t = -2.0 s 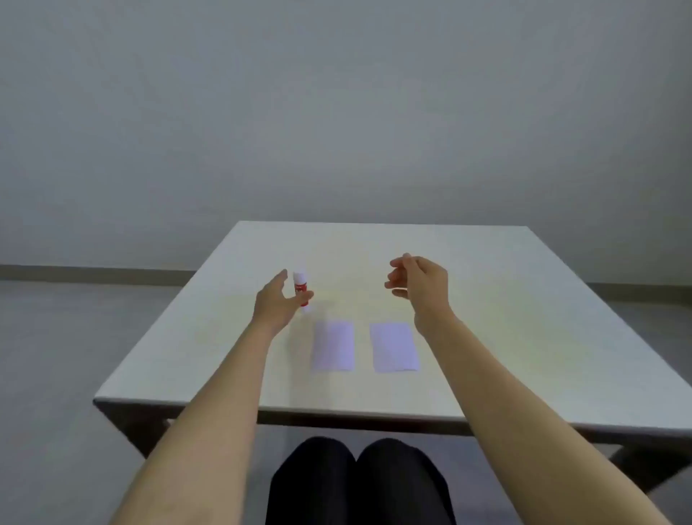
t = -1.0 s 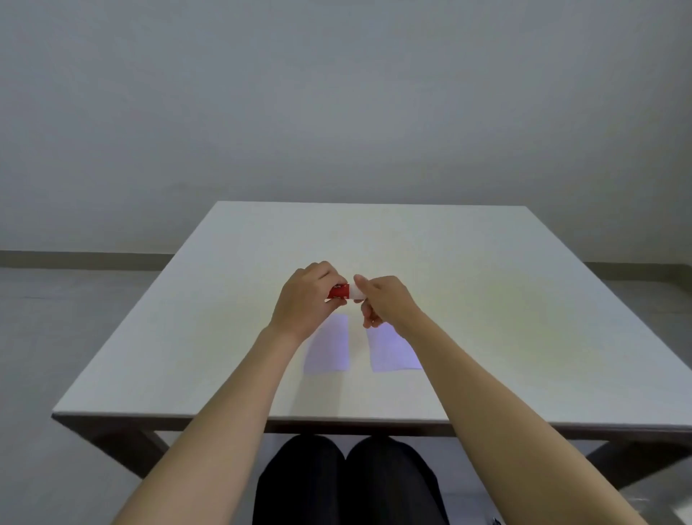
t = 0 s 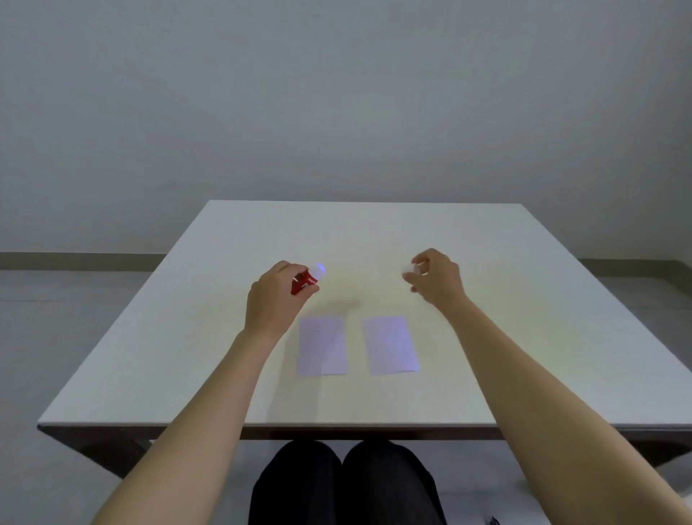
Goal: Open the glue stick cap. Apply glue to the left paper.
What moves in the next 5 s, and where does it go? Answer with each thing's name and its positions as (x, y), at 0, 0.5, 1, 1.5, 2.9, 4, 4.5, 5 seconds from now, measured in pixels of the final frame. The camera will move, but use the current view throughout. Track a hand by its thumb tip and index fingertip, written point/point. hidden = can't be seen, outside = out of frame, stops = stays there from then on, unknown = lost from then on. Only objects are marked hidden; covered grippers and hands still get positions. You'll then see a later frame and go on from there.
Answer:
red glue stick: (307, 279) (302, 280) (314, 269) (325, 263) (332, 260) (346, 287) (327, 313) (335, 313)
white glue stick cap: (411, 271) (428, 291) (421, 285) (413, 279) stops
left hand: (314, 285)/(308, 278) (304, 277)/(307, 269) (312, 257)/(311, 253) (318, 253)/(314, 252) (326, 254)/(326, 252) (301, 348)/(293, 312) (314, 366)/(307, 313) (313, 367)/(308, 314)
right hand: (406, 274)/(412, 265) (433, 292)/(423, 287) (374, 269)/(378, 257) (343, 269)/(334, 284) (359, 256)/(351, 289) (347, 286)/(347, 287) (321, 312)/(327, 311) (335, 311)/(336, 314)

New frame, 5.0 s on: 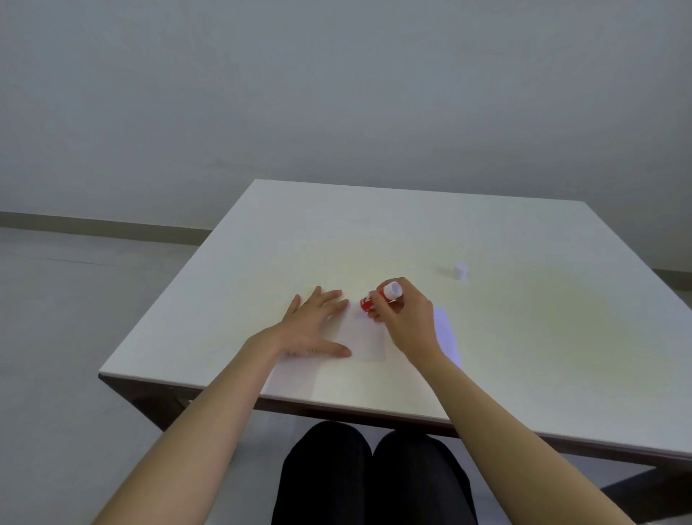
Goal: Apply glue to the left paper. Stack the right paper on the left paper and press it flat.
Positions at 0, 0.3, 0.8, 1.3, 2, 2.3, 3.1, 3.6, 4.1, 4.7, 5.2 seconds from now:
red glue stick: (377, 299) (356, 329) (369, 327) (378, 324) (399, 323) (406, 326) (402, 294) (334, 246) (323, 257) stops
white paper slip with printed lines on one side: (363, 333) (363, 333) (363, 333) (363, 333) (363, 333) (363, 333) (363, 333) (363, 333) (360, 322) (367, 308) (445, 258)
left hand: (350, 352)/(347, 298) (352, 351)/(348, 298) (351, 352)/(347, 298) (351, 351)/(347, 298) (349, 352)/(346, 298) (349, 351)/(346, 298) (359, 300)/(354, 280) (340, 249)/(340, 253) (326, 260)/(322, 261) (336, 262)/(303, 233) (405, 274)/(405, 279)
right hand: (377, 297)/(378, 300) (350, 331)/(353, 326) (364, 324)/(368, 325) (374, 324)/(376, 324) (399, 323)/(396, 321) (406, 325)/(403, 326) (408, 294)/(397, 295) (352, 343)/(348, 316) (373, 359)/(372, 360) (391, 328)/(388, 332) (446, 299)/(443, 300)

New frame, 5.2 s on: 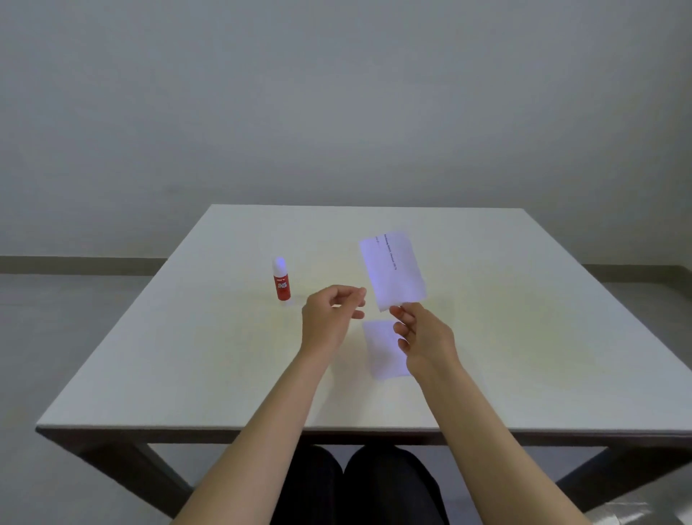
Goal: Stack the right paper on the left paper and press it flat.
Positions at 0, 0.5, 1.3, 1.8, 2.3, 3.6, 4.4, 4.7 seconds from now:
white paper slip with printed lines on one side: (393, 271) (389, 280) (394, 337) (397, 340) stops
left hand: (361, 288)/(361, 294) (361, 286)/(367, 291) (364, 339)/(367, 345) (365, 341)/(369, 347) (367, 344)/(369, 352) (386, 367)/(377, 316) (388, 370)/(376, 315) (389, 374)/(376, 315)
right hand: (401, 309)/(399, 311) (404, 301)/(403, 312) (414, 342)/(421, 351) (414, 347)/(419, 354) (415, 350)/(422, 356) (379, 357)/(381, 323) (387, 354)/(400, 319) (387, 345)/(389, 314)

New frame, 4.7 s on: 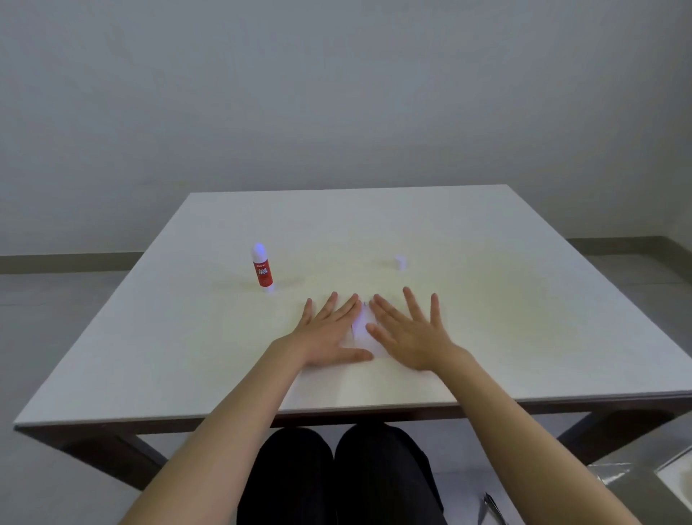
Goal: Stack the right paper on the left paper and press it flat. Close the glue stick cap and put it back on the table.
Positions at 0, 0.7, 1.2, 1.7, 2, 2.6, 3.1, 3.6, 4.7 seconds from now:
red glue stick: (263, 268) (263, 268) (263, 268) (263, 268) (263, 268) (263, 268) (305, 276) (333, 293) (342, 284)
white paper slip with printed lines on one side: (365, 327) (365, 327) (369, 327) (336, 328) (323, 327) stops
left hand: (373, 354)/(359, 298) (373, 357)/(358, 297) (373, 357)/(357, 297) (332, 355)/(323, 294) (320, 355)/(314, 296) (263, 275)/(239, 255) (307, 271)/(314, 276) (334, 283)/(343, 284) (350, 279)/(343, 270)
right hand: (370, 326)/(373, 295) (362, 364)/(356, 323) (379, 350)/(375, 316) (350, 340)/(343, 307) (338, 344)/(335, 309) (346, 332)/(344, 294) (364, 305)/(349, 282) (335, 322)/(320, 316) (322, 314)/(350, 309)

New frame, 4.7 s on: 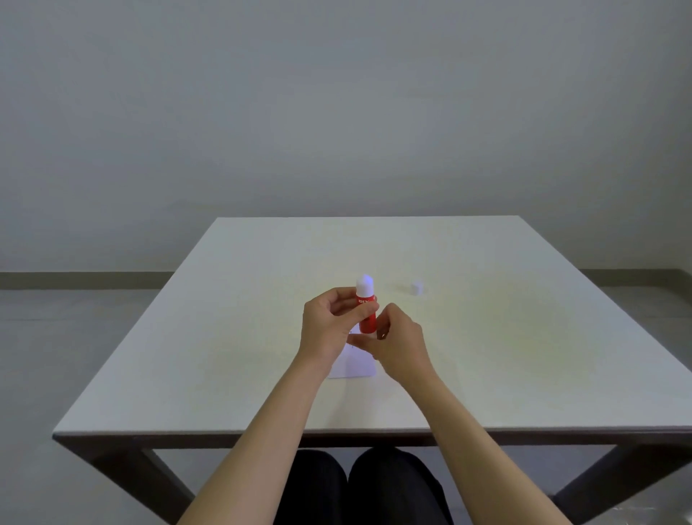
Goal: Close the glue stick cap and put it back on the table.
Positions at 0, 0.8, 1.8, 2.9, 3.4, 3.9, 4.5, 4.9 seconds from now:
red glue stick: (367, 307) (363, 300) (360, 298) (316, 306) (336, 307) (346, 316) (344, 302) (305, 287)
white glue stick cap: (417, 288) (417, 288) (417, 288) (399, 297) (365, 295) (369, 309) (359, 290) (303, 269)
left hand: (375, 303)/(368, 294) (371, 294)/(370, 283) (364, 289)/(369, 280) (310, 316)/(325, 293) (337, 316)/(351, 294) (349, 323)/(364, 301) (343, 312)/(350, 295) (304, 287)/(305, 282)
right hand: (347, 336)/(373, 331) (356, 328)/(373, 323) (366, 324)/(351, 328) (396, 299)/(394, 289) (363, 298)/(361, 287) (370, 315)/(362, 299) (375, 287)/(392, 327) (392, 328)/(391, 346)

